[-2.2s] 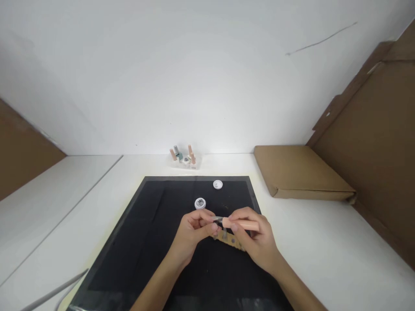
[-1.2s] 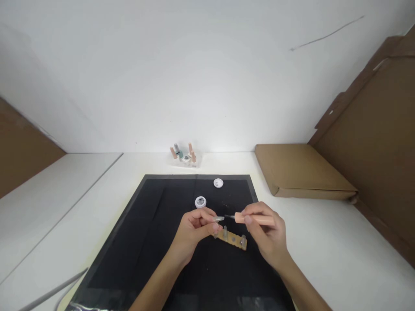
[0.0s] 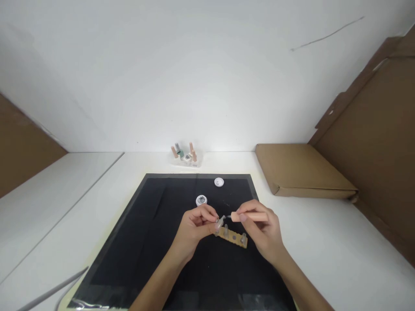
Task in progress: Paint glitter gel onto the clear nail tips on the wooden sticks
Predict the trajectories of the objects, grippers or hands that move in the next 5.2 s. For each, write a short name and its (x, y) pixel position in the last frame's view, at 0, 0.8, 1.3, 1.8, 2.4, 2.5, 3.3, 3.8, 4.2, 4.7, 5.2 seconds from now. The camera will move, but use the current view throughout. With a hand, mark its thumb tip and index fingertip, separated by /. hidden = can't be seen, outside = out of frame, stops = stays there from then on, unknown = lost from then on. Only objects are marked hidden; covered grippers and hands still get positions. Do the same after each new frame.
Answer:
peach-handled nail brush: (247, 217) (247, 220) (248, 225) (252, 215) (248, 216) (250, 213) (251, 213) (246, 218) (249, 212) (244, 217) (241, 218)
clear nail tip on small peg: (220, 222) (223, 223) (223, 223) (223, 225) (224, 225) (224, 224) (224, 223) (225, 223) (221, 220) (218, 213) (220, 215)
left hand: (224, 225)/(215, 225) (224, 227)/(214, 227) (223, 226)/(214, 227) (223, 228)/(214, 229) (223, 228)/(214, 230) (223, 228)/(214, 230) (223, 227)/(213, 229) (224, 227)/(214, 230) (222, 222)/(213, 223) (221, 216)/(219, 220) (223, 218)/(221, 219)
right hand: (240, 212)/(234, 220) (238, 215)/(232, 226) (238, 221)/(237, 233) (244, 210)/(240, 223) (241, 210)/(235, 223) (244, 208)/(237, 221) (244, 209)/(238, 218) (238, 213)/(233, 223) (243, 208)/(236, 213) (239, 218)/(235, 217) (235, 220)/(228, 218)

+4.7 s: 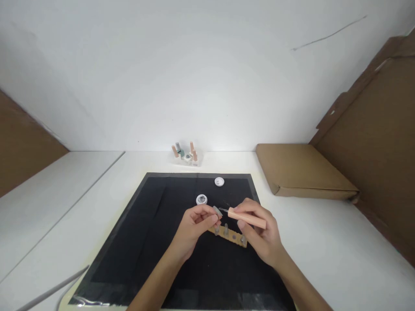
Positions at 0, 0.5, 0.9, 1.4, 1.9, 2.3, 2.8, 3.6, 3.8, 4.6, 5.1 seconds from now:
clear nail tip on small peg: (218, 213) (220, 215) (220, 215) (216, 212) (220, 216) (220, 215) (220, 216) (219, 220) (220, 221) (220, 222) (211, 211)
left hand: (221, 215)/(218, 220) (222, 218)/(221, 219) (221, 217)/(219, 218) (219, 214)/(217, 214) (220, 217)/(218, 218) (221, 217)/(219, 218) (219, 216)/(217, 215) (219, 219)/(216, 216) (220, 220)/(216, 217) (220, 220)/(216, 218) (215, 211)/(214, 213)
right hand: (239, 218)/(235, 217) (234, 220)/(228, 218) (237, 223)/(229, 222) (239, 224)/(232, 225) (238, 222)/(232, 223) (238, 224)/(231, 227) (244, 220)/(236, 231) (243, 218)/(235, 228) (236, 225)/(231, 226) (236, 220)/(232, 230) (237, 204)/(246, 221)

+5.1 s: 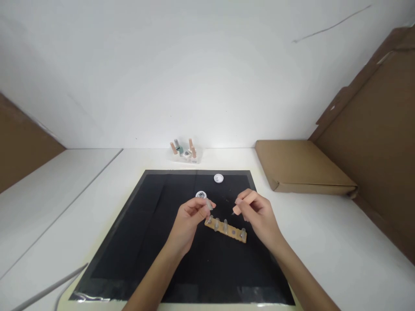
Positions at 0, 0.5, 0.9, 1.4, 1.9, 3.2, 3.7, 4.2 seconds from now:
peach-handled nail brush: (243, 204) (233, 207) (228, 212) (223, 212) (224, 210) (231, 214) (227, 203) (228, 205)
clear nail tip on small peg: (209, 206) (207, 199) (207, 198) (208, 198) (208, 197) (201, 194) stops
left hand: (213, 205)/(212, 208) (212, 201)/(213, 205) (212, 202)/(213, 204) (213, 202)/(214, 204) (212, 202)/(213, 204) (205, 198)/(206, 199) stops
right hand: (236, 199)/(245, 215) (225, 202)/(236, 215) (220, 210)/(230, 222) (216, 212)/(223, 223) (217, 207)/(224, 218) (231, 218)/(229, 213) (222, 202)/(224, 204) (222, 202)/(222, 204)

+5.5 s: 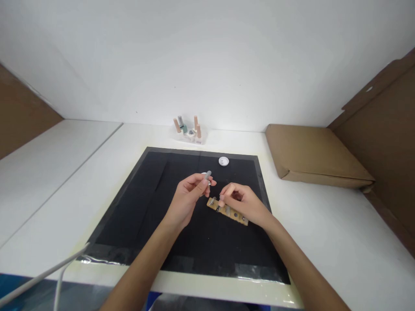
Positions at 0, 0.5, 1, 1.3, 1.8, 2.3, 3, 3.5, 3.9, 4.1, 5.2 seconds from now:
peach-handled nail brush: (225, 197) (225, 196) (225, 196) (230, 188) (229, 193) (235, 187) (247, 180) (255, 179) (257, 179) (257, 180) (252, 181)
clear nail tip on small peg: (208, 175) (209, 176) (208, 176) (208, 176) (208, 176) (209, 176) (214, 182) (242, 218) (247, 220) (244, 218) (241, 216)
left hand: (213, 180)/(213, 180) (213, 180)/(213, 182) (213, 181)/(213, 182) (212, 181)/(213, 182) (213, 181)/(213, 182) (214, 181)/(214, 182) (223, 188)/(219, 186) (244, 226)/(243, 221) (254, 226)/(250, 222) (252, 223)/(244, 218) (242, 220)/(241, 218)
right hand: (220, 196)/(226, 205) (220, 195)/(226, 205) (219, 193)/(226, 203) (226, 184)/(231, 194) (225, 191)/(230, 201) (231, 185)/(237, 194) (244, 175)/(248, 186) (252, 173)/(256, 185) (254, 173)/(258, 184) (254, 173)/(259, 184) (248, 175)/(253, 186)

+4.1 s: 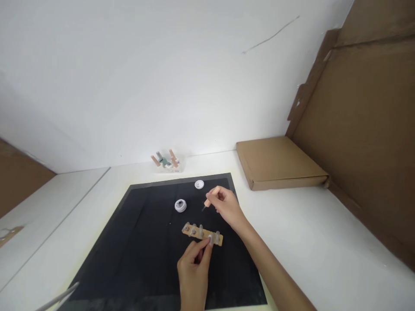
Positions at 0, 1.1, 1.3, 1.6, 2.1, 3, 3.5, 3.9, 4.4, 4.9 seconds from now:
peach-handled nail brush: (210, 199) (206, 201) (207, 201) (207, 200) (204, 205) (204, 206) (204, 206) (203, 207) (201, 202) (198, 203)
clear nail tip on small peg: (217, 235) (217, 235) (217, 235) (217, 235) (217, 235) (217, 237) (220, 241) (220, 251) (158, 199) (166, 205)
left hand: (214, 241)/(212, 238) (209, 241)/(212, 238) (209, 241)/(212, 240) (207, 241)/(213, 240) (205, 244)/(210, 237) (212, 251)/(216, 239) (214, 249)/(218, 240) (212, 255)/(221, 248) (162, 200)/(165, 200) (164, 208)/(167, 206)
right hand: (207, 193)/(212, 203) (203, 196)/(208, 206) (203, 196)/(208, 205) (202, 197)/(208, 206) (199, 201)/(205, 210) (200, 201)/(205, 207) (199, 201)/(203, 205) (199, 202)/(205, 210) (198, 199)/(201, 205) (193, 202)/(197, 207)

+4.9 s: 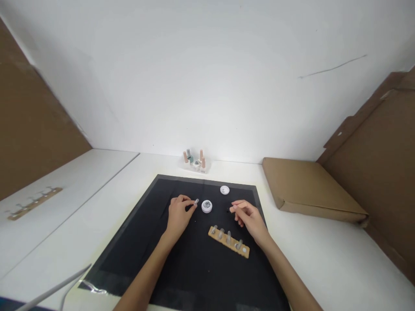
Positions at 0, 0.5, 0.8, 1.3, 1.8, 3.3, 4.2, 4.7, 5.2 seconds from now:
peach-handled nail brush: (236, 207) (238, 209) (240, 209) (242, 208) (249, 204) (248, 213) (240, 216) stops
small white glitter gel jar: (207, 206) (207, 206) (207, 206) (207, 206) (214, 203) (220, 218) (221, 223) stops
left hand: (196, 204)/(197, 203) (194, 206)/(197, 203) (194, 207)/(195, 205) (200, 211)/(197, 186) (215, 209)/(213, 187) (227, 226)/(221, 213) (227, 230)/(223, 219) (227, 233)/(224, 221) (225, 234)/(227, 220)
right hand: (233, 205)/(233, 211) (235, 205)/(236, 213) (236, 205)/(237, 213) (238, 206)/(238, 212) (247, 201)/(246, 209) (245, 215)/(242, 215) (235, 216)/(235, 219) (234, 218)/(233, 222) (234, 218)/(234, 223)

